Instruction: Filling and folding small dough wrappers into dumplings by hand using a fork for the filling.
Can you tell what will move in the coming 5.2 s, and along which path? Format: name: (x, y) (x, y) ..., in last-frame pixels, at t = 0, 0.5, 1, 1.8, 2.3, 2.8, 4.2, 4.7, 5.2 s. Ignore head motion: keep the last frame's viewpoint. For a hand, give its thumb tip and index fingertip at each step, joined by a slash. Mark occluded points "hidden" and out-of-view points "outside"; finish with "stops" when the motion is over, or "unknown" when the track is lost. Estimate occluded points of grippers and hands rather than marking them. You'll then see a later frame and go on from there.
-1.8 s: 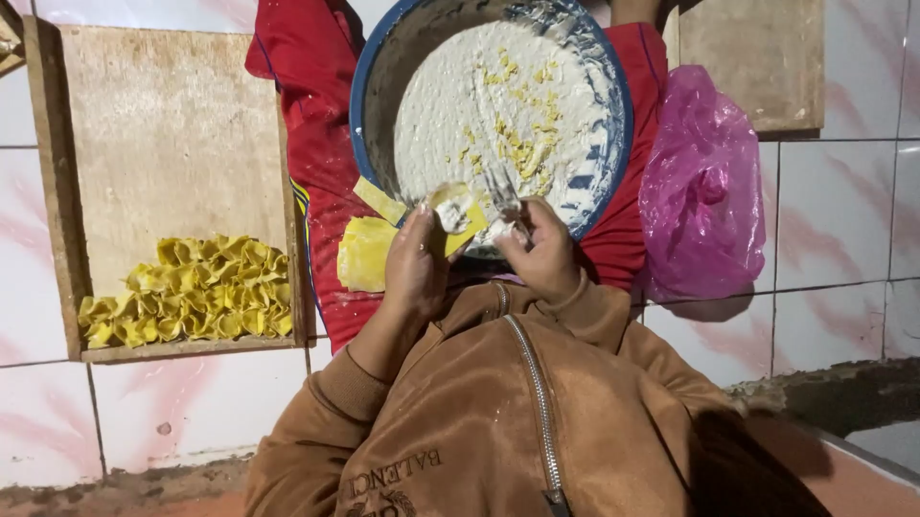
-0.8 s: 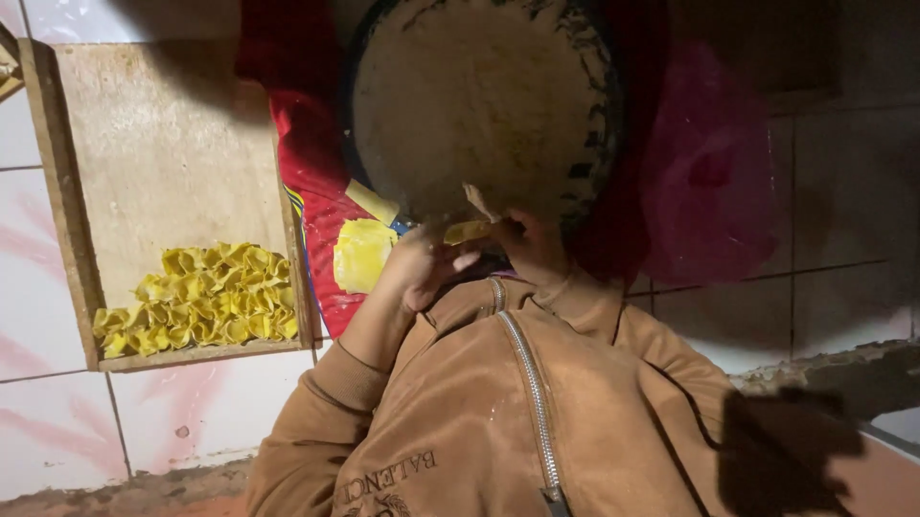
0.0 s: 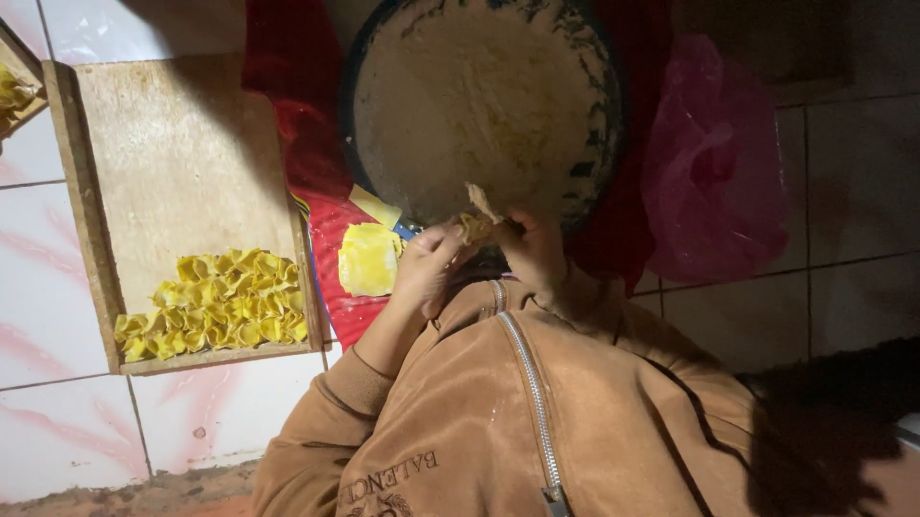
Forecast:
metal fork: (486, 207) (498, 194) (497, 191) (473, 207) (500, 205) (524, 202) (503, 205) (513, 201) (516, 236)
yellow dough wrapper: (473, 227) (469, 226) (472, 230) (452, 228) (383, 221) (196, 292) hidden hidden hidden
yellow dough wrapper: hidden hidden hidden hidden hidden hidden (377, 259) (354, 260) (364, 253)
left hand: (465, 229)/(468, 237) (458, 223)/(459, 225) (462, 228)/(463, 221) (456, 240)/(449, 205) (377, 230)/(365, 227) (215, 281)/(207, 287) (389, 292)/(392, 281) (330, 272)/(339, 273) (322, 257)/(340, 243)
right hand: (490, 217)/(489, 216) (515, 209)/(506, 209) (487, 210)/(491, 221) (468, 227)/(474, 220) (679, 146)/(699, 114) (537, 207)/(531, 180) (526, 221)/(530, 215) (537, 216)/(537, 209) (533, 232)/(529, 239)

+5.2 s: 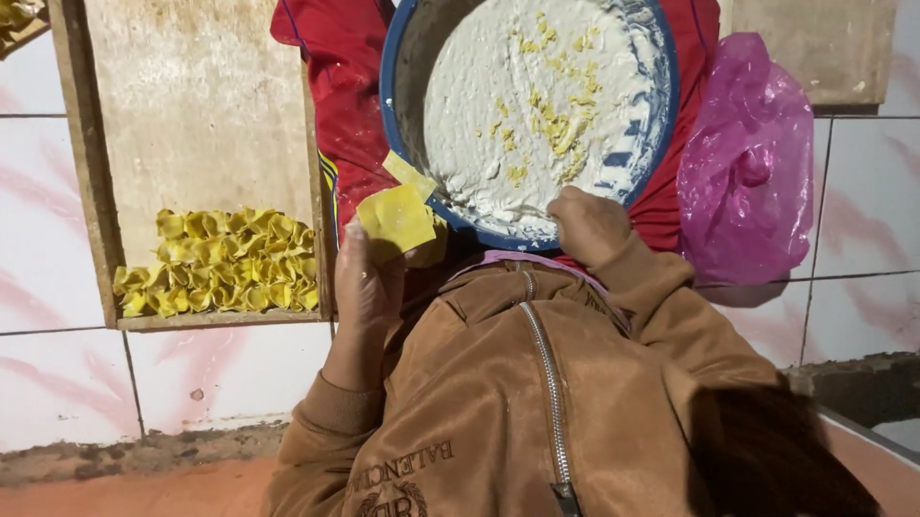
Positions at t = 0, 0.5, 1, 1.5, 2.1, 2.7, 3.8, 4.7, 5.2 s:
metal fork: (542, 218) (533, 218) (493, 191) (506, 192) (527, 193) (488, 237) (536, 171) (481, 185) (541, 177)
yellow dough wrapper: (395, 220) (412, 209) (462, 190) (442, 184) (467, 195) (475, 216) (498, 222) (441, 224) (196, 250)
left hand: (354, 219)/(373, 207) (387, 211)/(398, 220) (435, 183)/(450, 185) (409, 187)/(426, 176) (438, 181)/(444, 200) (461, 219)/(473, 231) (489, 222)/(487, 210) (445, 225)/(429, 194) (207, 244)/(197, 248)
right hand: (560, 215)/(555, 222) (544, 214)/(545, 219) (520, 206)/(511, 202) (542, 207)/(535, 205) (525, 214)/(525, 198) (506, 213)/(490, 215) (521, 206)/(522, 211) (491, 214)/(488, 204) (528, 202)/(526, 196)

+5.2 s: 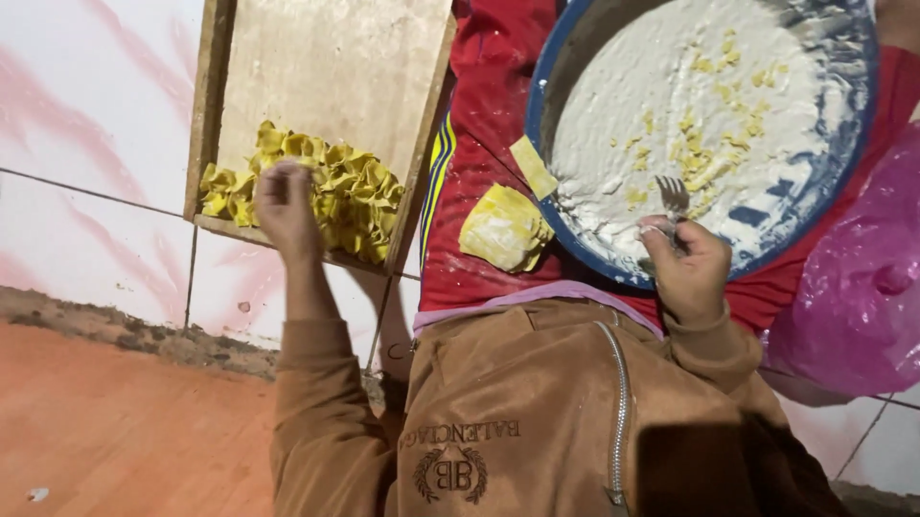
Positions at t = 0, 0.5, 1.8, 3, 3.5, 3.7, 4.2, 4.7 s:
metal fork: (674, 208) (670, 209) (621, 244) (628, 220) (613, 182) (559, 145) (595, 134) (564, 149)
yellow dough wrapper: (298, 169) (227, 156) hidden hidden hidden hidden hidden hidden
yellow dough wrapper: hidden (508, 234) (485, 215) (511, 144) (511, 144) (509, 140) (537, 149) (538, 149)
folded yellow dough strip: (533, 167) (533, 167) (533, 167) (533, 167) (533, 167) (548, 165) (571, 147) (590, 131)
left hand: (310, 166)/(300, 168) (227, 157)/(223, 160) (464, 206)/(469, 207) (507, 257)/(512, 244) (495, 152)/(478, 145) (508, 145)/(482, 152) (527, 141)/(527, 138) (550, 160)/(551, 147)
right hand: (647, 230)/(649, 223) (646, 233)/(650, 225) (639, 247)/(628, 243) (649, 233)/(645, 223) (600, 210)/(616, 198) (541, 178)/(567, 163) (559, 187)/(584, 171) (563, 177)/(583, 174)

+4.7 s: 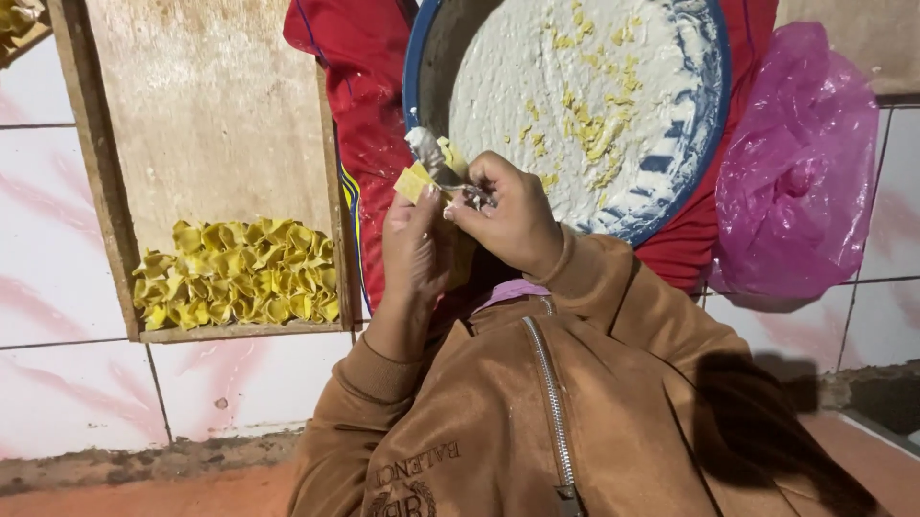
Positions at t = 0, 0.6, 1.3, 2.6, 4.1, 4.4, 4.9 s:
metal fork: (446, 172) (489, 195) (477, 203) (524, 218) (542, 205) (530, 215) (483, 223)
yellow dough wrapper: (423, 180) (436, 183) (444, 199) (480, 221) (495, 239) (498, 237) (482, 236)
left hand: (435, 187)/(435, 174) (434, 190)/(426, 183) (410, 196)/(427, 180) (449, 223)/(454, 206) (481, 250)/(477, 226) (483, 243)/(475, 218) (473, 239)/(463, 225)
right hand: (455, 197)/(472, 189) (510, 202)/(503, 190) (516, 208)/(509, 202) (500, 203)/(501, 204) (524, 224)/(519, 224) (507, 253)/(510, 229) (496, 225)/(491, 227)

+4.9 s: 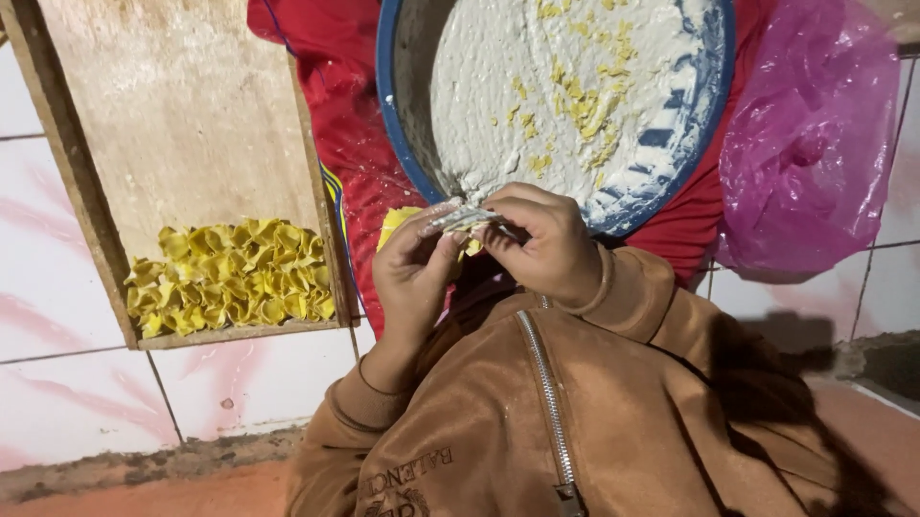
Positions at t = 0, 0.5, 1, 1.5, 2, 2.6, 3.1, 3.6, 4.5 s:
metal fork: (467, 218) (564, 177) (555, 172) (511, 193) (510, 207) (477, 200) (491, 229) (512, 218) (539, 199)
yellow dough wrapper: (466, 234) (276, 222) (299, 218) (309, 221) stops
yellow dough wrapper: hidden (421, 241) (421, 241) (421, 241) (383, 242) (448, 194) (469, 212) (462, 221) (482, 232)
left hand: (460, 234)/(448, 219) (292, 222)/(278, 224) (316, 216)/(298, 210) (434, 272)/(435, 264) (356, 248)/(364, 248) (415, 194)/(432, 179) (428, 183)/(475, 185) (427, 209)/(458, 180) (469, 233)/(469, 216)
right hand: (481, 219)/(476, 222) (539, 190)/(539, 184) (569, 192)/(561, 181) (543, 198)/(532, 204) (530, 210)/(523, 207) (514, 210)/(499, 200) (496, 207)/(495, 200) (487, 204)/(485, 202) (511, 211)/(513, 209)

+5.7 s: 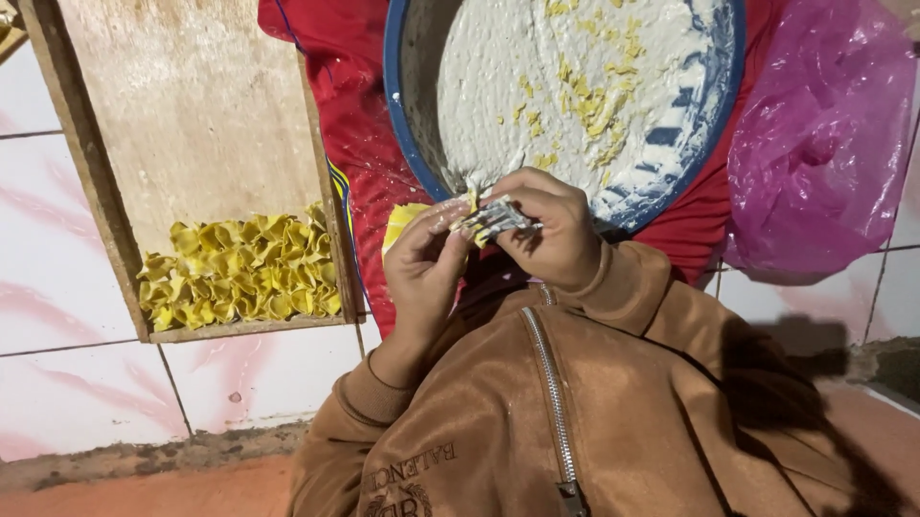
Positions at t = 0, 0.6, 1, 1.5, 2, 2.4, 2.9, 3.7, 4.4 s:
metal fork: (499, 218) (510, 195) (531, 175) (555, 176) (502, 185) (503, 195) (502, 188) (468, 200) (488, 226)
yellow dough wrapper: (473, 218) (481, 232) (314, 206) (308, 208) (299, 208) stops
yellow dough wrapper: hidden hidden (425, 238) (425, 238) (425, 238) (425, 235) (401, 205) (445, 200) (460, 198)
left hand: (467, 227)/(460, 213) (475, 237)/(487, 225) (315, 208)/(316, 214) (302, 208)/(296, 201) (445, 266)/(447, 254) (442, 262)/(440, 255) (357, 207)/(377, 195) (413, 203)/(429, 182) (434, 207)/(450, 196)
right hand: (491, 209)/(482, 205) (493, 209)/(487, 197) (511, 193)/(507, 167) (568, 184)/(553, 163) (532, 197)/(527, 202) (526, 199)/(529, 216) (531, 204)/(518, 196) (502, 208)/(490, 196) (497, 208)/(495, 200)

